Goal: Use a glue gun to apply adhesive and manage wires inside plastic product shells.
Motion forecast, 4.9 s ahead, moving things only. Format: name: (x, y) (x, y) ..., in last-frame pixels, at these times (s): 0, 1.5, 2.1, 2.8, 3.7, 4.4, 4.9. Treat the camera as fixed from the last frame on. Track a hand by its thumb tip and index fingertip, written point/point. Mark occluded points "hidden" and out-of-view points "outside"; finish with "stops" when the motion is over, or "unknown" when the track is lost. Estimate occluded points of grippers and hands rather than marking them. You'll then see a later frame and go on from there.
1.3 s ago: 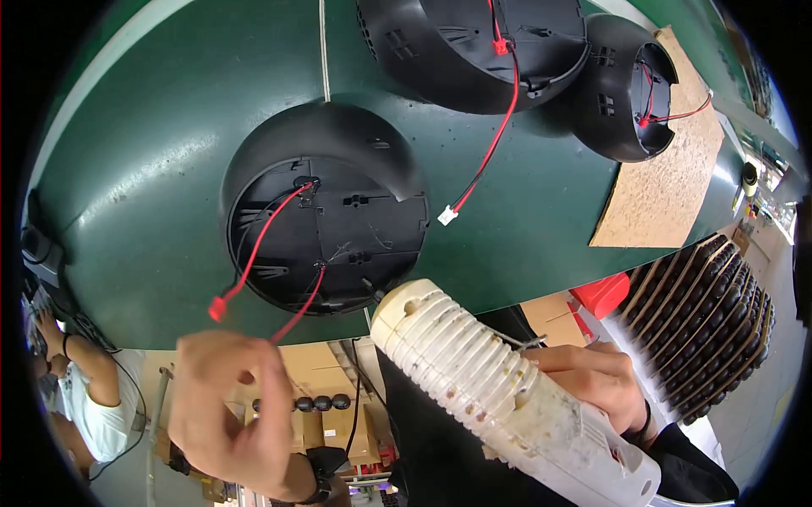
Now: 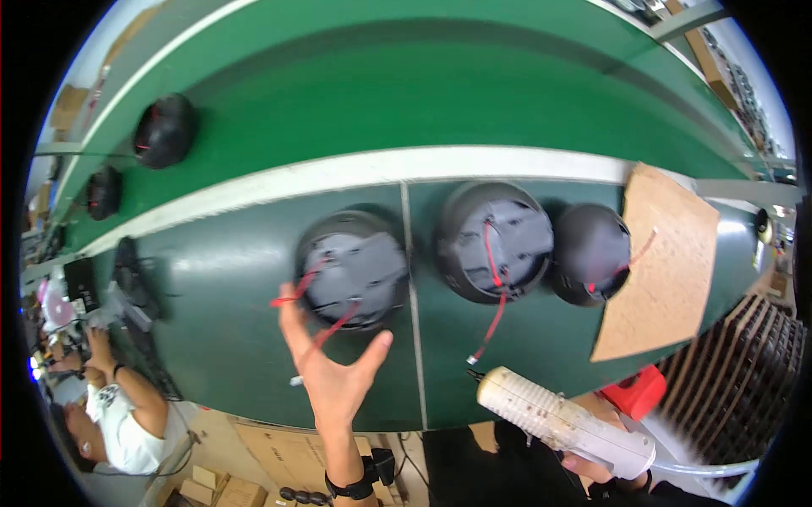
white hot glue gun: (565, 425) (614, 455) (563, 468) (565, 472) (585, 465) (570, 482) (554, 478)
black plastic shell with red wires: (353, 270) (388, 282) stops
left hand: (376, 335)/(285, 284) (474, 458)/(467, 446) (553, 345)/(544, 351) (544, 401)/(524, 411) (512, 442)/(519, 428) (512, 408)/(508, 412) (514, 387)/(512, 387)
right hand: (561, 469)/(555, 439) (635, 468)/(614, 449) (582, 470)/(585, 450) (585, 468)/(594, 457) (599, 472)/(596, 451) (586, 482)/(586, 464) (569, 478)/(572, 464)

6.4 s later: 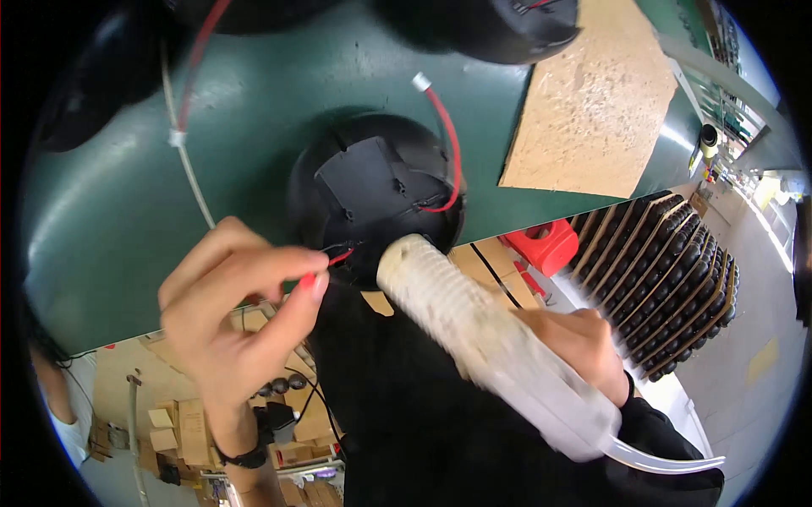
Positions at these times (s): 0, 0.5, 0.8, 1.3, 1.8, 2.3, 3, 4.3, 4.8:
white hot glue gun: (497, 349) (608, 203) (579, 86) (604, 99) stops
black plastic shell with red wires: (89, 89) (89, 89) (89, 89) (89, 89) (89, 89) (128, 128) hidden hidden hidden
black plastic shell with red wires: (241, 13) (241, 13) (241, 13) (241, 13) (241, 13) (241, 13) (213, 21) (227, 228) (187, 411)
black plastic shell with red wires: (507, 25) (507, 25) (507, 25) (411, 4) outside outside outside (305, 92) (142, 349)
black plastic shell with red wires: (377, 199) (377, 199) (337, 204) hidden hidden (139, 53) (119, 107) (234, 288) (223, 412)
left hand: (304, 279)/(309, 257) (359, 295)/(281, 175) (359, 256)/(259, 164) unknown
right hand: (510, 381)/(508, 337) (588, 248)/(582, 221) (561, 117)/(583, 97) (425, 88)/outside (472, 54)/outside unknown

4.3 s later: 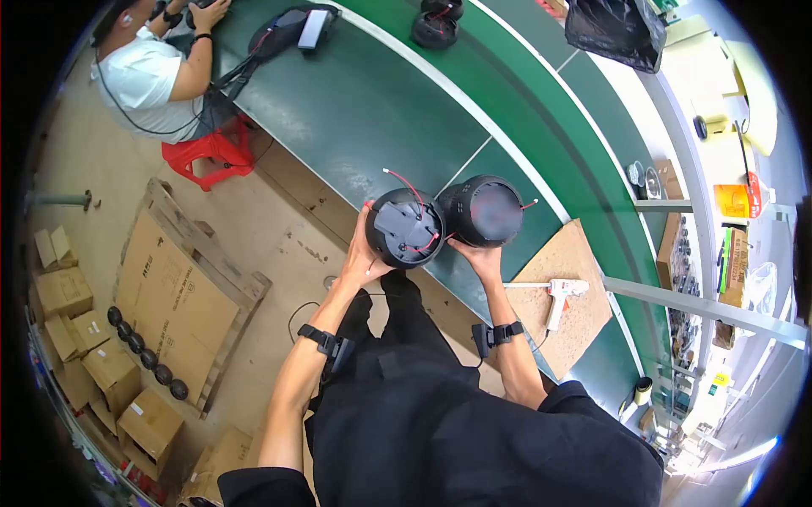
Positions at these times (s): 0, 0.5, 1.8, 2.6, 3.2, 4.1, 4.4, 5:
black plastic shell with red wires: hidden hidden hidden hidden (137, 328) (119, 343) stops
black plastic shell with red wires: (452, 210) (334, 209) hidden (122, 313) (127, 302) (118, 302) stops
black plastic shell with red wires: (487, 212) (360, 188) (86, 324) (103, 312) (110, 305) (110, 326) (122, 320) (120, 320)
black plastic shell with red wires: (406, 228) (282, 254) (163, 373) (154, 333) (157, 338) (167, 356) (162, 343) (159, 341)
left hand: (407, 260)/(373, 201) (296, 285)/(250, 250) (153, 369)/(161, 362) (153, 320)/(152, 333) (157, 329)/(158, 333) (162, 347)/(162, 369) (158, 334)/(159, 358) (156, 331)/(156, 355)
right hand: (450, 241)/(465, 224) (353, 244)/(356, 222) (111, 325)/(106, 321) (123, 306)/(119, 305) (125, 298)/(121, 297) (125, 308)/(107, 299) (140, 308)/(122, 297) (135, 305)/(122, 296)

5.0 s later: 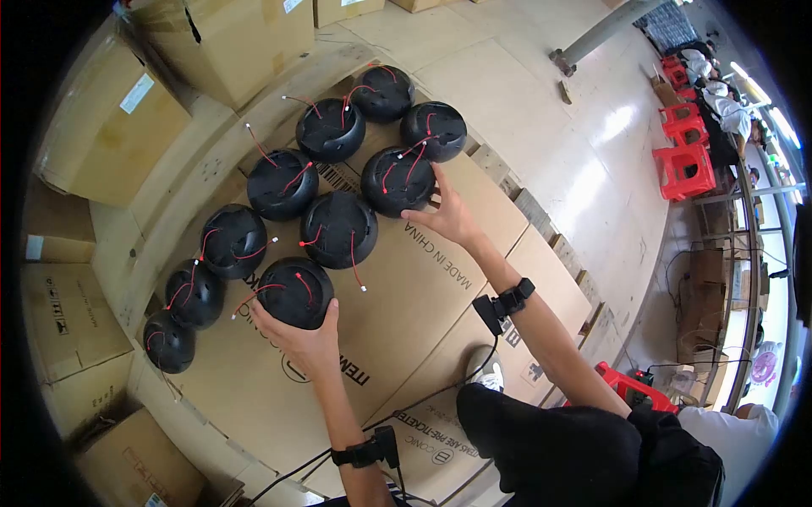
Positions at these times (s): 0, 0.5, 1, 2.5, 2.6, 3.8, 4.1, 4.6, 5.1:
black plastic shell with red wires: (339, 229) (339, 229) (352, 214) hidden hidden hidden hidden hidden hidden
black plastic shell with red wires: (294, 293) (292, 290) (266, 300) hidden hidden hidden hidden hidden hidden
left hand: (328, 303)/(253, 299) (322, 300)/(264, 262) (330, 269)/(285, 216) outside outside outside outside outside unknown
right hand: (403, 214)/(435, 160) (416, 220)/(432, 207) (451, 157)/(463, 134) outside outside outside unknown

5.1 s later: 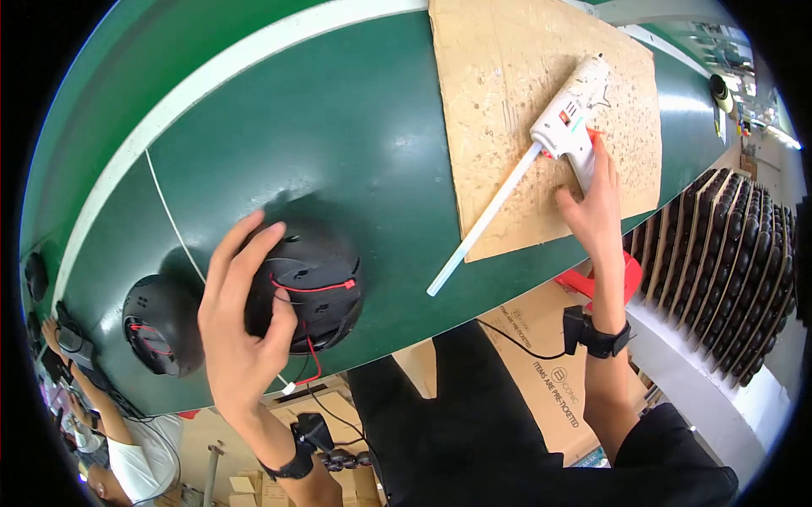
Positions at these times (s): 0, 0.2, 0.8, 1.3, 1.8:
white hot glue gun: (572, 112) (573, 110) (641, 279) (454, 430) (400, 435)
black plastic shell with red wires: (304, 285) (324, 310) (344, 323) stops
left hand: (277, 295)/(273, 230) (297, 338)/(251, 302) (317, 361)/(310, 354) (330, 302)/(321, 302) (329, 290)/(319, 298)
right hand: (573, 185)/(599, 138) (574, 166)/(605, 119) (621, 332)/(612, 288) (484, 447)/(475, 424) (444, 454)/(441, 424)

